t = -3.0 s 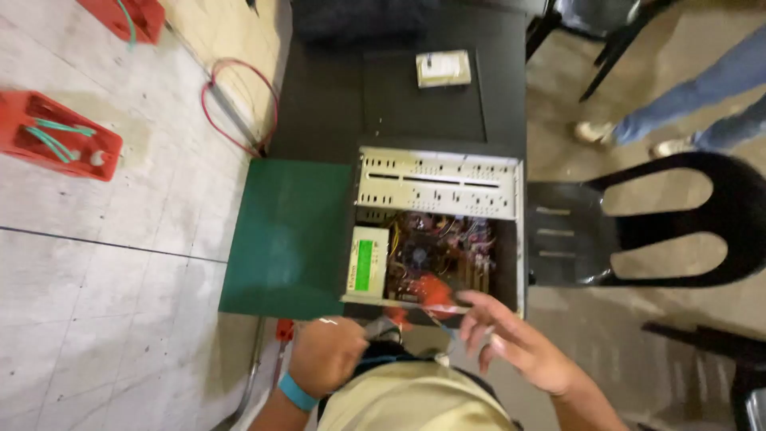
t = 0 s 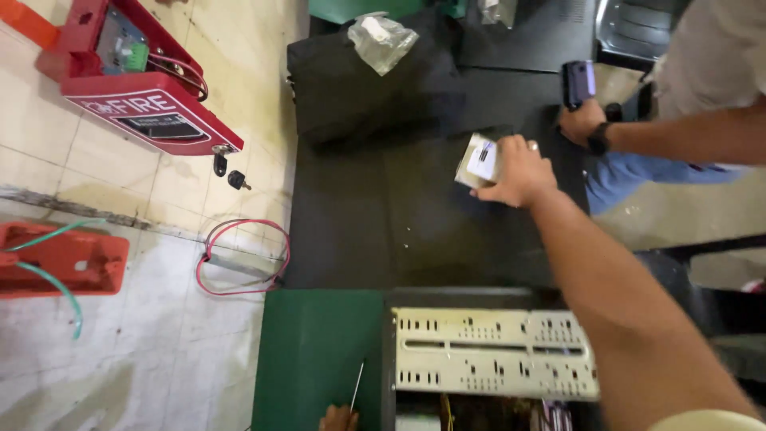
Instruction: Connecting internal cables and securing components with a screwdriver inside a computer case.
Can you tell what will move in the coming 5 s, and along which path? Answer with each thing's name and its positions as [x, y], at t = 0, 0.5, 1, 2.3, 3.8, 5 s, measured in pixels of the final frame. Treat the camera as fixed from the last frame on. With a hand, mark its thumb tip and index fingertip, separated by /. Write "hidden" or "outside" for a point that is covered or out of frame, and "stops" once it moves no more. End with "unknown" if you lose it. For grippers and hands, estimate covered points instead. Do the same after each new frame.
hard disk drive: [481, 162] outside outside outside outside outside
orange and black screwdriver: [352, 407] [354, 382] [352, 376] [352, 424] stops
left hand: [357, 408]/[349, 410] [354, 395]/[348, 401] [357, 393]/[343, 394] outside outside outside
right hand: [475, 194]/[501, 147] outside/[676, 352] outside outside outside outside

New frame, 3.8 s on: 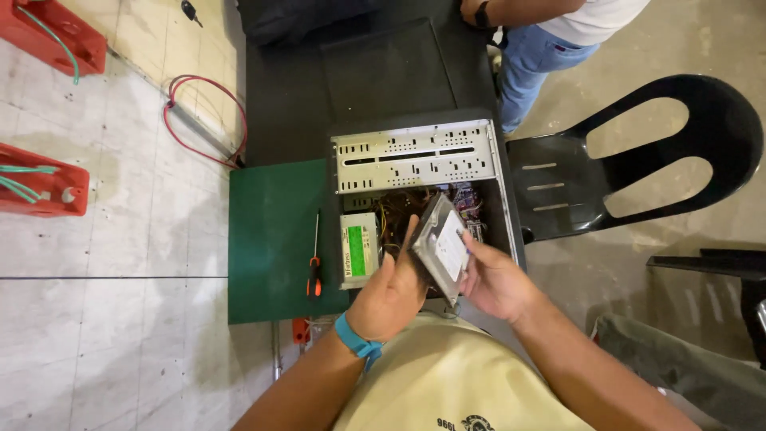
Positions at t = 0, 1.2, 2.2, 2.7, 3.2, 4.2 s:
hard disk drive: [442, 247] [449, 239] [373, 242] [372, 229] [371, 216] [447, 234]
left hand: [389, 254]/[422, 216] [412, 261]/[428, 228] [366, 248]/[374, 231] unknown
right hand: [460, 229]/[444, 239] [461, 217]/[442, 226] [373, 99]/[369, 107] [356, 102]/[354, 107] [352, 113]/[355, 119] [558, 274]/[556, 270]

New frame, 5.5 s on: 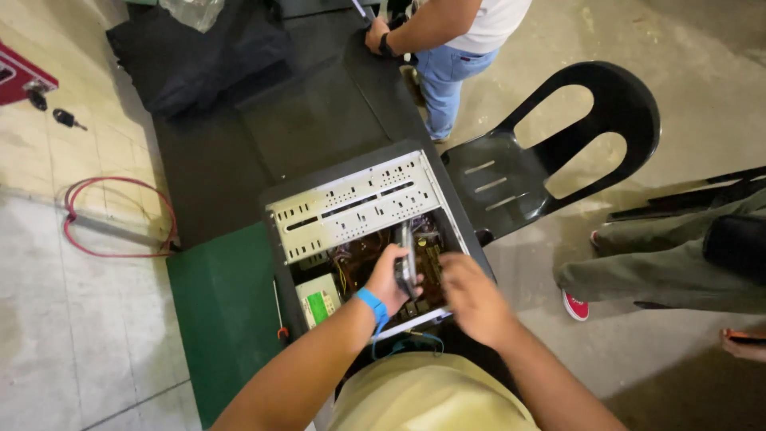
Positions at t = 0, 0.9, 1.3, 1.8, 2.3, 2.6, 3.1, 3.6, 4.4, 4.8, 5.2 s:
hard disk drive: [406, 259] [412, 256] [420, 255] [431, 247] [424, 249] [424, 252] [421, 244] [416, 246] [419, 237] stops
left hand: [410, 251]/[414, 259] [419, 237]/[418, 255] [421, 235]/[428, 244] [439, 243]/[426, 244] [437, 250]/[428, 245] [435, 261]/[422, 253] [425, 247]/[417, 241] [426, 249]/[421, 240] [432, 244]/[428, 245] stops
right hand: [451, 286]/[444, 286] [431, 286]/[427, 274] [432, 293]/[434, 285] [433, 297]/[436, 296] [428, 299]/[433, 300] [431, 299]/[436, 300] [432, 296]/[435, 296] [435, 292]/[439, 296] [428, 293]/[429, 283] [432, 295]/[434, 294] [428, 298]/[431, 287]

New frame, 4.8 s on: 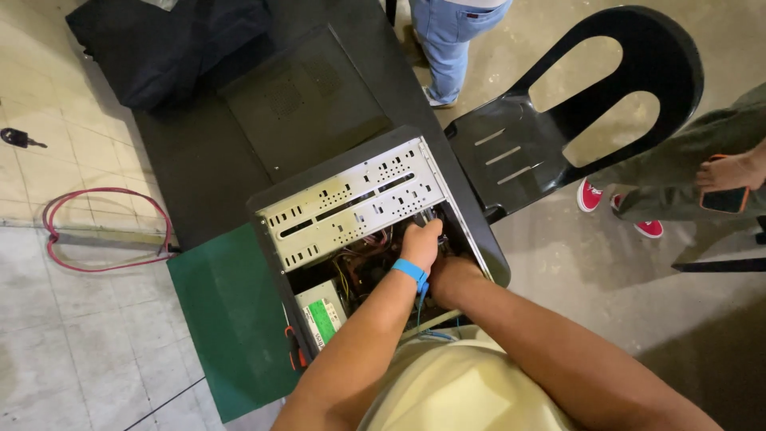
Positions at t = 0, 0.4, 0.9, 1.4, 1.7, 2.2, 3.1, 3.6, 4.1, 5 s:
left hand: [437, 232]/[435, 230] [436, 236]/[437, 231] [433, 232]/[433, 230] [433, 235]/[433, 234] [436, 223]/[436, 223] [435, 230]/[437, 231] [432, 229]/[430, 227] [432, 225]/[431, 227] [437, 220]/[412, 224] [435, 224]/[417, 223]
right hand: [441, 286]/[443, 283] [436, 293]/[440, 279] [437, 283]/[436, 271] [431, 282]/[438, 285] [434, 283]/[440, 286] [434, 296]/[438, 293] [437, 291]/[445, 291] [431, 284]/[440, 285] [428, 286]/[439, 280] [425, 272]/[435, 268]

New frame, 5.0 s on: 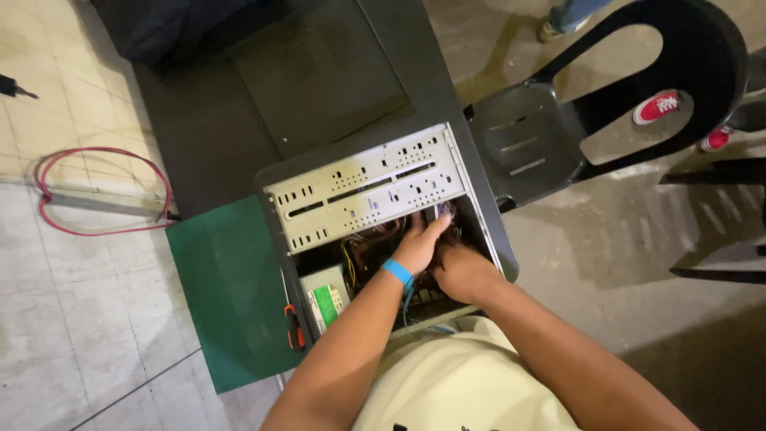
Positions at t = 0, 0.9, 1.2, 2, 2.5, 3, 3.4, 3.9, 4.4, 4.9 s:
hard disk drive: [432, 215] [433, 223] [429, 230] [419, 225] [422, 227] [419, 227] [420, 226] [424, 227] [430, 224] [433, 224]
left hand: [450, 219]/[429, 214] [446, 223]/[418, 222] [434, 235]/[440, 233] [425, 240]/[431, 242] [436, 242]/[433, 231] [440, 237]/[432, 222] [444, 241]/[443, 242] [446, 239]/[426, 211] [456, 241]/[421, 209] [457, 243]/[418, 210]
right hand: [433, 265]/[443, 261] [455, 236]/[445, 246] [453, 236]/[448, 244] [429, 214]/[427, 222] [439, 208]/[431, 209] [453, 208]/[449, 210] [465, 201]/[461, 207] [468, 197]/[464, 205] [463, 199]/[462, 205] [452, 216]/[442, 220]

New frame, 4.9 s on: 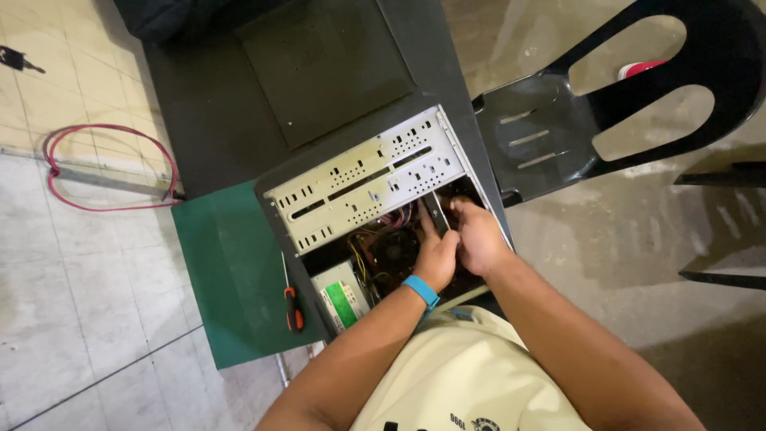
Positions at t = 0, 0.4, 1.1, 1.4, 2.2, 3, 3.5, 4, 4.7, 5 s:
left hand: [459, 236]/[422, 201] [454, 230]/[420, 198] [453, 195]/[424, 190] stops
right hand: [455, 208]/[445, 212] [444, 201]/[435, 205] [469, 221]/[462, 228] [465, 199]/[463, 199] [433, 183]/[430, 181] [435, 184]/[434, 179] [434, 185]/[434, 179] [436, 182]/[442, 180] [403, 142]/[403, 148] [284, 320]/[288, 323]

